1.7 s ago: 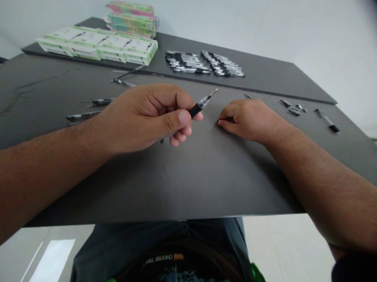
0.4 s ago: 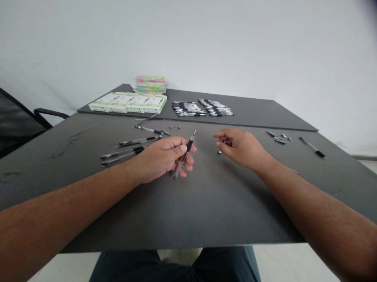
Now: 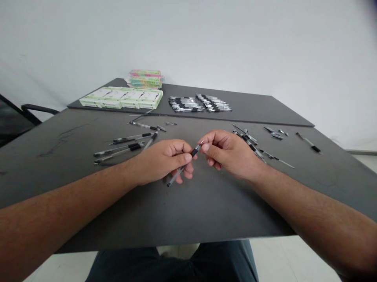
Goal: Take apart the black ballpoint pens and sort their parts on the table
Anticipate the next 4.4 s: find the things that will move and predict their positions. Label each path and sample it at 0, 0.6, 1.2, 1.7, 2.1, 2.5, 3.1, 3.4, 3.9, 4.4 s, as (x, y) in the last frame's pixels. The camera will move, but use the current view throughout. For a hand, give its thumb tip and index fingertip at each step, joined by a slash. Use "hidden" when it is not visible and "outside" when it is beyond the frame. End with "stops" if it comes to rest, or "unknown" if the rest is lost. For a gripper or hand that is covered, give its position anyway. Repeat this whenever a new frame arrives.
clear pen barrel with black grip: (183, 166) (183, 170) (171, 153) (179, 147) (180, 146) (185, 145) (304, 115) (305, 137) (308, 142) (305, 141)
black ink refill: (186, 162) (207, 145) (209, 148) (197, 151) (195, 153) (196, 152) stops
left hand: (200, 160)/(191, 164) (200, 166)/(192, 167) (187, 146)/(180, 148) (189, 138)/(181, 137) (190, 141)/(181, 139) (194, 142)/(184, 139) (190, 143)/(184, 136) (194, 146)/(185, 140) (196, 147)/(186, 141) (193, 148)/(186, 141)
right hand: (195, 148)/(198, 147) (218, 123)/(226, 127) (215, 134)/(223, 133) (216, 153)/(212, 154) (211, 154)/(207, 152) (192, 163)/(189, 162) (301, 121)/(299, 123) (305, 145)/(303, 145) (312, 146)/(309, 148) (300, 120)/(298, 121)

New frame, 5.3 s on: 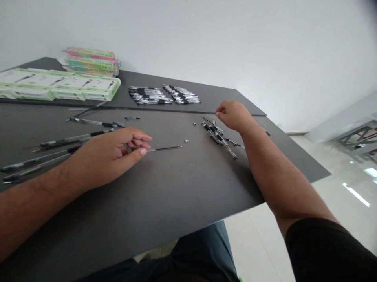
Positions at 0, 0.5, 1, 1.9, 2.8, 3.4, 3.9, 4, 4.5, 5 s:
black ink refill: (163, 148) (163, 148) (163, 148) (152, 133) (135, 138) (102, 118) (111, 123) (112, 124) (163, 153) (154, 153)
second clear pen barrel with black grip: (228, 148) (228, 148) (229, 148) (174, 136) (150, 145) (150, 154) (150, 155) (150, 155) (144, 159) (132, 159)
left hand: (147, 150)/(147, 143) (149, 151)/(149, 145) (145, 151)/(150, 144) (135, 143)/(147, 137) (151, 153)/(147, 147) (132, 124)/(125, 122) (138, 129)/(131, 127) (140, 130)/(132, 128) (155, 156)/(160, 146) (157, 162)/(165, 151)
right hand: (219, 115)/(216, 115) (222, 136)/(222, 135) (226, 144)/(224, 140) (186, 128)/(189, 122) (167, 141)/(166, 142) (167, 151)/(165, 153) (166, 152)/(164, 155) (166, 153)/(163, 155) (159, 156)/(160, 157) (147, 162)/(161, 157)

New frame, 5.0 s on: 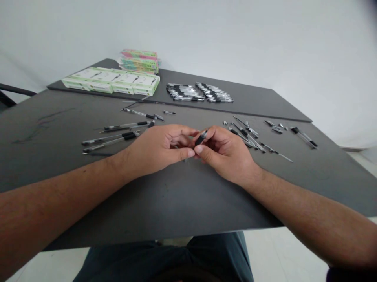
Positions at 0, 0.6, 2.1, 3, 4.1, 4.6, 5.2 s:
black ink refill: (196, 145) (183, 132) (186, 148) (186, 151) (183, 148) (189, 132) (192, 128)
silver cone pen tip: (218, 139) (218, 139) (209, 139) (211, 143) (206, 145) hidden hidden
second clear pen barrel with black grip: (196, 146) (183, 135) (184, 149) (184, 151) (181, 149) (186, 132) (189, 128)
left hand: (195, 154)/(201, 146) (184, 141)/(182, 136) (183, 153)/(186, 153) (184, 155)/(186, 157) (182, 151)/(190, 151) (184, 134)/(186, 126) (177, 121)/(181, 125)
right hand: (188, 152)/(198, 150) (230, 118)/(225, 117) (208, 141)/(206, 140) (205, 149)/(208, 147) (205, 147)/(208, 152) (208, 135)/(213, 143) (211, 129)/(215, 139)

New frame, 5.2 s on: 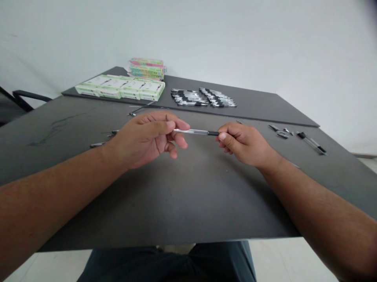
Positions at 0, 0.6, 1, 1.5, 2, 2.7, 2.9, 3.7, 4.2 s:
black ink refill: (196, 132) (191, 140) (190, 138) (190, 138) (184, 147) (184, 143) stops
silver cone pen tip: hidden (212, 143) (213, 141) (211, 141) (204, 152) (206, 146) (206, 146) (206, 145) (208, 142)
second clear pen barrel with black grip: (193, 132) (188, 140) (188, 138) (187, 138) (182, 146) (182, 143) stops
clear pen cap with black clip: hidden hidden hidden hidden (252, 148) (252, 148) (252, 148) (252, 148) (222, 141)
left hand: (182, 125)/(186, 129) (184, 140)/(187, 141) (184, 139)/(187, 140) (183, 140)/(185, 139) (182, 151)/(181, 153) (180, 144)/(179, 145) (179, 144)/(178, 145) (180, 144)/(180, 144) (181, 143)/(182, 142)
right hand: (215, 133)/(218, 143) (210, 143)/(213, 153) (212, 143)/(214, 151) (209, 142)/(212, 151) (203, 154)/(208, 163) (253, 119)/(248, 120) (257, 128)/(254, 130) (255, 149)/(254, 149) (224, 143)/(222, 142)

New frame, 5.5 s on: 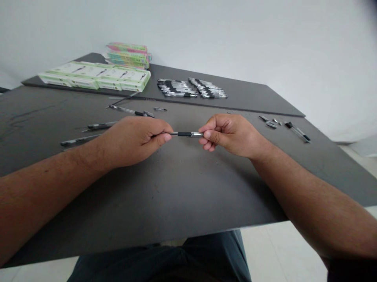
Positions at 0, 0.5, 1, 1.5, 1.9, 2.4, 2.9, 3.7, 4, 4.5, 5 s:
black ink refill: (173, 134) (174, 134) (195, 94) (181, 97) (180, 97) hidden hidden hidden hidden hidden hidden
second clear pen barrel with black grip: (170, 134) (172, 133) (193, 94) (180, 97) (179, 97) hidden hidden hidden hidden hidden hidden
clear pen cap with black clip: (199, 135) (200, 134) (206, 95) (192, 97) (191, 97) hidden hidden hidden hidden hidden hidden
left hand: (169, 137)/(170, 138) (170, 135)/(173, 134) (167, 127)/(170, 120) (167, 131)/(171, 127) (170, 139)/(172, 142) (172, 144)/(172, 148) stops
right hand: (195, 139)/(200, 135) (199, 137)/(197, 138) (209, 95)/(206, 96) (196, 99)/(196, 97) (208, 93)/(207, 92) (247, 113)/(245, 114) (245, 121)/(242, 122) (238, 135)/(237, 136) stops

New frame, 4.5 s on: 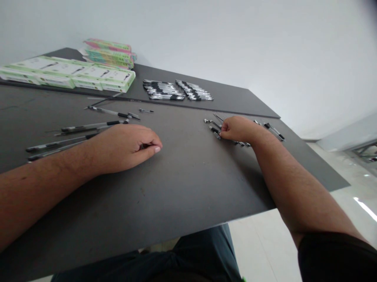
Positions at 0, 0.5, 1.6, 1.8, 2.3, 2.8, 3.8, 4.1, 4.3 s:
third clear pen barrel with black grip: hidden hidden (225, 131) (224, 131) (225, 124) (192, 142) (180, 142) (177, 143) (175, 142)
second black ink refill: hidden hidden (226, 138) (226, 138) (221, 130) (183, 149) (177, 141) (179, 141) (177, 147)
left hand: (157, 147)/(157, 151) (157, 147)/(157, 151) (157, 148)/(156, 151) (158, 148)/(156, 152) (159, 148)/(160, 150) (174, 152)/(180, 146) (170, 135)/(168, 126) (173, 145)/(176, 142) (171, 144)/(171, 150)
right hand: (222, 135)/(225, 139) (223, 134)/(224, 137) (229, 136)/(224, 137) (228, 138)/(226, 140) (222, 133)/(221, 134) (186, 156)/(190, 152) (170, 149)/(180, 152) (176, 153)/(183, 158) (173, 158)/(180, 161)

